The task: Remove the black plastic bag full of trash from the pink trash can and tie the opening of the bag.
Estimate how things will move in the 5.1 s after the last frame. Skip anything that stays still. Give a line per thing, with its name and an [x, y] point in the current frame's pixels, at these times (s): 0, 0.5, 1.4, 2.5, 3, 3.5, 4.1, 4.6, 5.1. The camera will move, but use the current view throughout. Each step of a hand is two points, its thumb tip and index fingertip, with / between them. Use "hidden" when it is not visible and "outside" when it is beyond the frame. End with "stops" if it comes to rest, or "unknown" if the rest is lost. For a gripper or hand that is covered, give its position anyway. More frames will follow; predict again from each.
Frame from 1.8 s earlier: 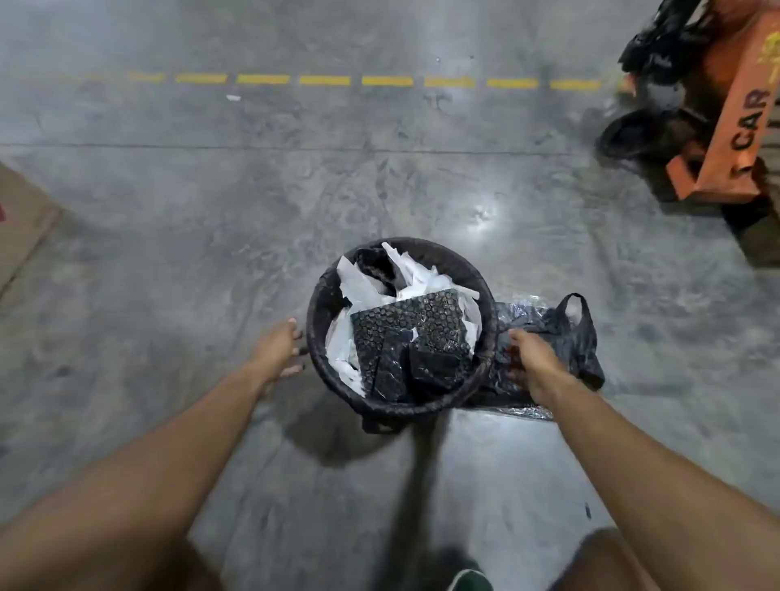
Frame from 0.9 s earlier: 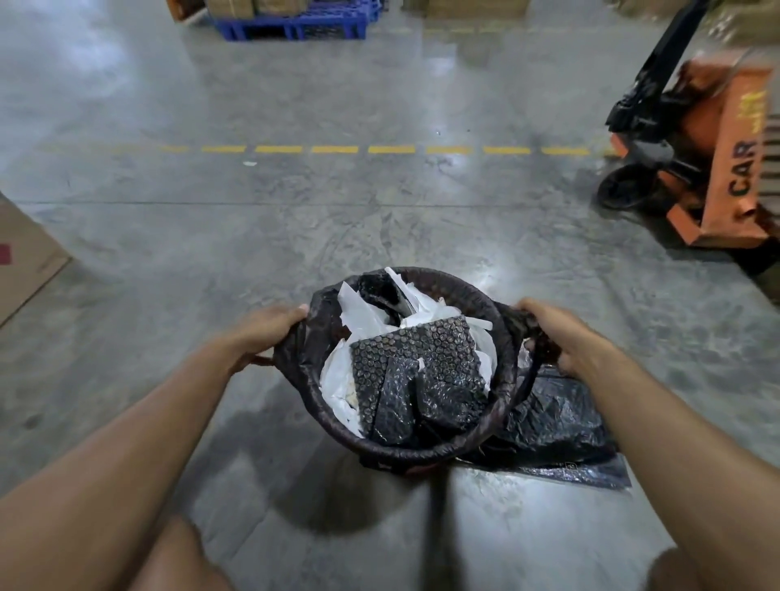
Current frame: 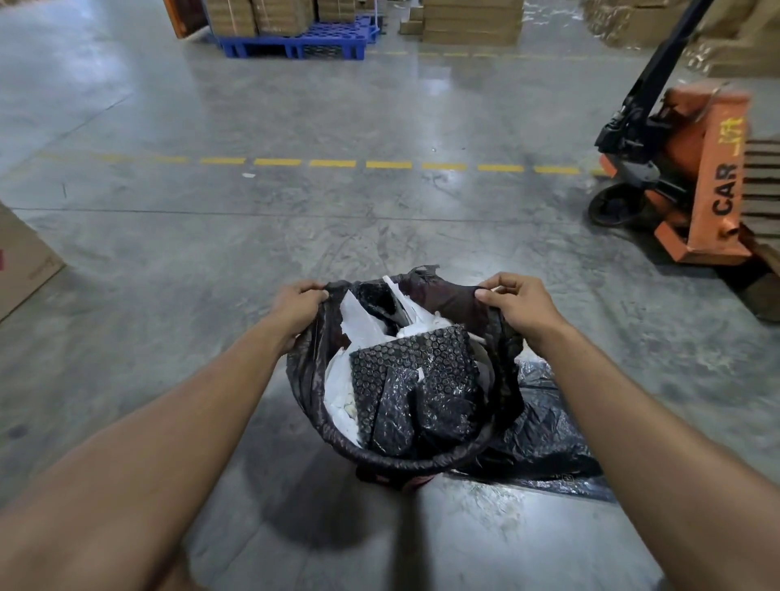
full black trash bag: [406, 375] [400, 386] [400, 373] [404, 413] [405, 399] [406, 395] [404, 404] [406, 394] [401, 390]
left hand: [325, 295]/[333, 291] [325, 381]/[327, 382] [255, 310]/[233, 301] [438, 355]/[442, 345] [429, 282]/[443, 316] [393, 281]/[422, 302] [417, 330]/[410, 334] [376, 332]/[369, 324] [350, 338]/[349, 349]
right hand: [477, 299]/[481, 297] [480, 404]/[487, 377] [556, 302]/[549, 311] [412, 328]/[412, 325] [446, 314]/[439, 303] [434, 330]/[441, 331] [428, 305]/[392, 286] [431, 328]/[443, 323] [473, 330]/[475, 328]

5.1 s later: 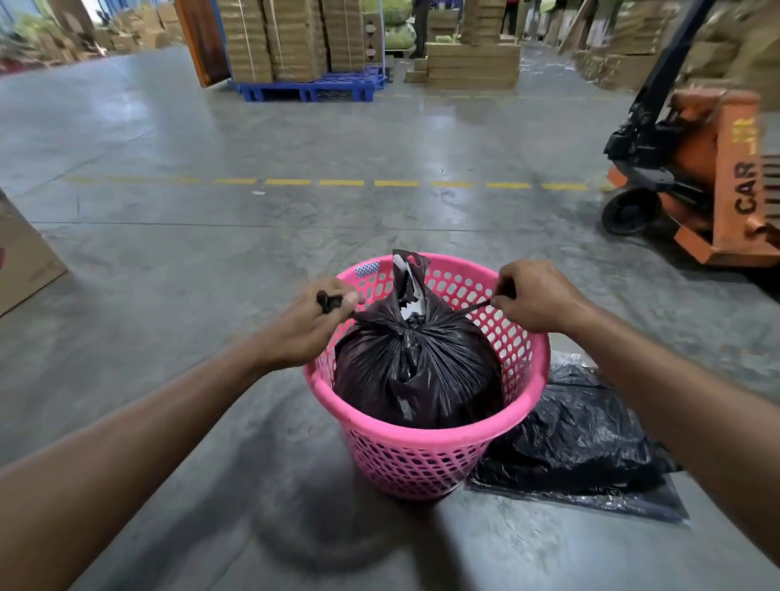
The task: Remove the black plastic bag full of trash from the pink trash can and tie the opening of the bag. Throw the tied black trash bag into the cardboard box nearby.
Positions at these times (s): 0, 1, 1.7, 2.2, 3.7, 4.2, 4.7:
full black trash bag: [417, 366] [414, 359] [413, 365] [426, 370] [434, 365] [432, 172] [26, 20]
left hand: [359, 295]/[357, 316] [409, 258]/[420, 292] [403, 257]/[408, 296] [414, 316]/[419, 313] [416, 314]/[401, 311] [369, 25]/[356, 20] outside
right hand: [497, 300]/[499, 299] [417, 300]/[419, 267] [427, 308]/[431, 306] [435, 294]/[402, 254] [515, 301]/[517, 291] [566, 164]/[536, 189] outside

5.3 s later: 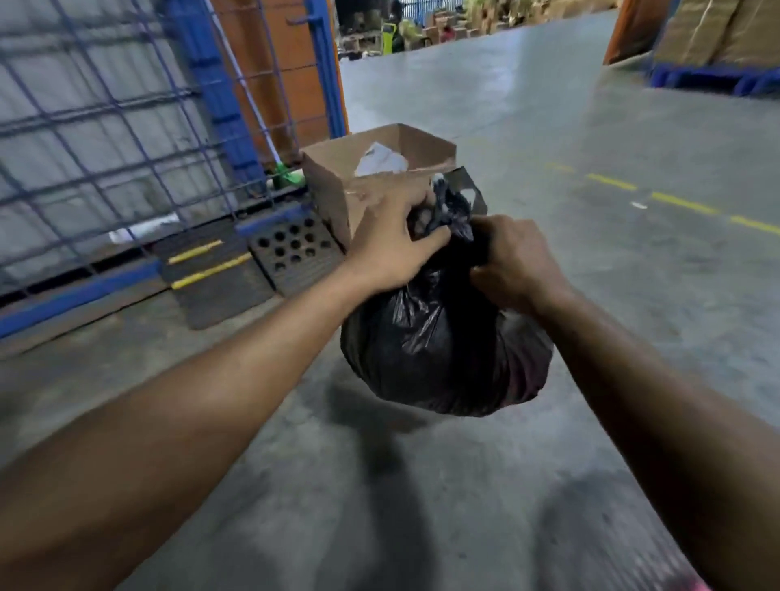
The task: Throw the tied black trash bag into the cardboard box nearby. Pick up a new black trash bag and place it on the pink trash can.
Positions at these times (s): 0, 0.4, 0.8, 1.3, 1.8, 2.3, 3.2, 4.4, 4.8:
full black trash bag: [441, 327] [336, 288] [286, 272] [264, 267] [260, 241] hidden hidden hidden hidden
pink perforated trash can: [700, 585] [700, 585] [700, 585] [700, 585] [700, 585] [700, 585] outside outside outside
left hand: [447, 228]/[428, 227] [322, 263]/[315, 240] [281, 287]/[239, 261] [278, 301]/[250, 274] [386, 231]/[385, 204] outside outside outside outside
right hand: [476, 267]/[466, 248] [364, 255]/[359, 242] [300, 244]/[296, 233] [289, 269]/[290, 234] [433, 231]/[426, 231] outside outside unknown

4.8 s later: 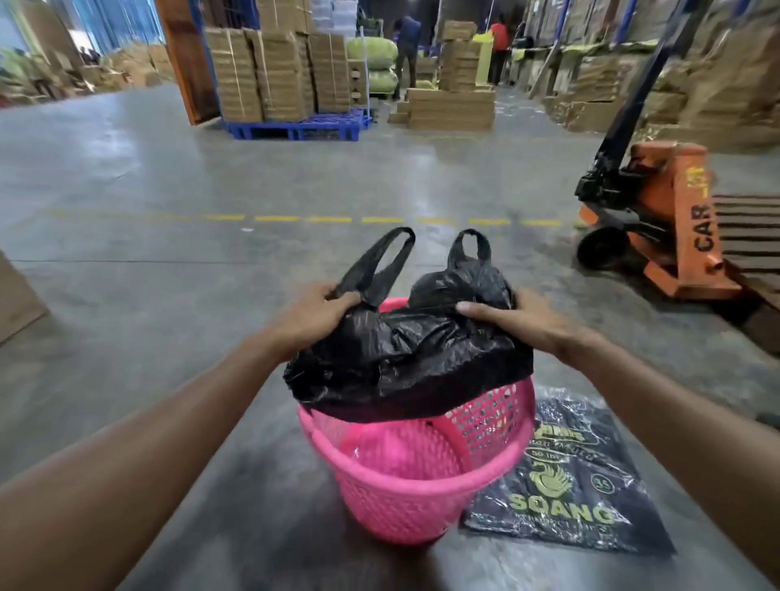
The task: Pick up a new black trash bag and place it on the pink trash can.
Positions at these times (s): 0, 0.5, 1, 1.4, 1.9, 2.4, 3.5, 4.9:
empty black plastic bag: [412, 347] [422, 409] [412, 406] [400, 417] [413, 408] [397, 411] [414, 437] [415, 420]
left hand: [364, 296]/[365, 308] [427, 333]/[420, 329] [346, 351]/[365, 345] [357, 320]/[333, 339] [334, 257]/[312, 271] [287, 246]/[293, 259] [273, 493]/[277, 398] [353, 351]/[347, 345]
right hand: [459, 312]/[467, 318] [462, 357]/[463, 358] [426, 334]/[427, 336] [416, 387]/[418, 375] [456, 350]/[452, 329] [444, 344]/[428, 316] [559, 499]/[569, 404] [481, 353]/[482, 350]

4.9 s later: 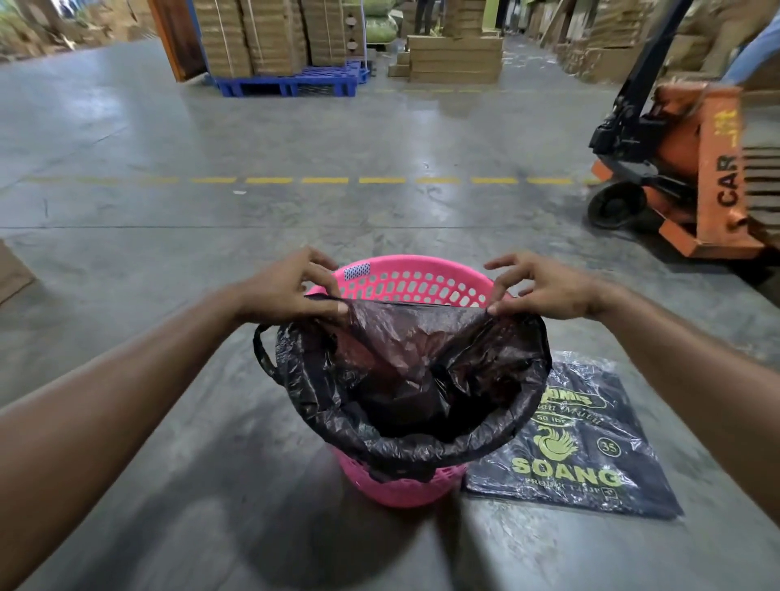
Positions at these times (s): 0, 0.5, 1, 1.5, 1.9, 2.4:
pink perforated trash can: [411, 384] [411, 384] [411, 370] [407, 392] [408, 400] [406, 371]
empty black plastic bag: [412, 384] [409, 371] [412, 371] [408, 359] [407, 343] [404, 326]
left hand: [345, 312]/[339, 306] [340, 259]/[330, 268] [320, 295]/[327, 308] [263, 309]/[283, 309] [311, 309]/[338, 316] [300, 306]/[323, 322]
right hand: [486, 312]/[486, 310] [461, 254]/[472, 260] [486, 280]/[477, 307] [520, 331]/[514, 340] [493, 320]/[468, 328] [500, 306]/[471, 324]

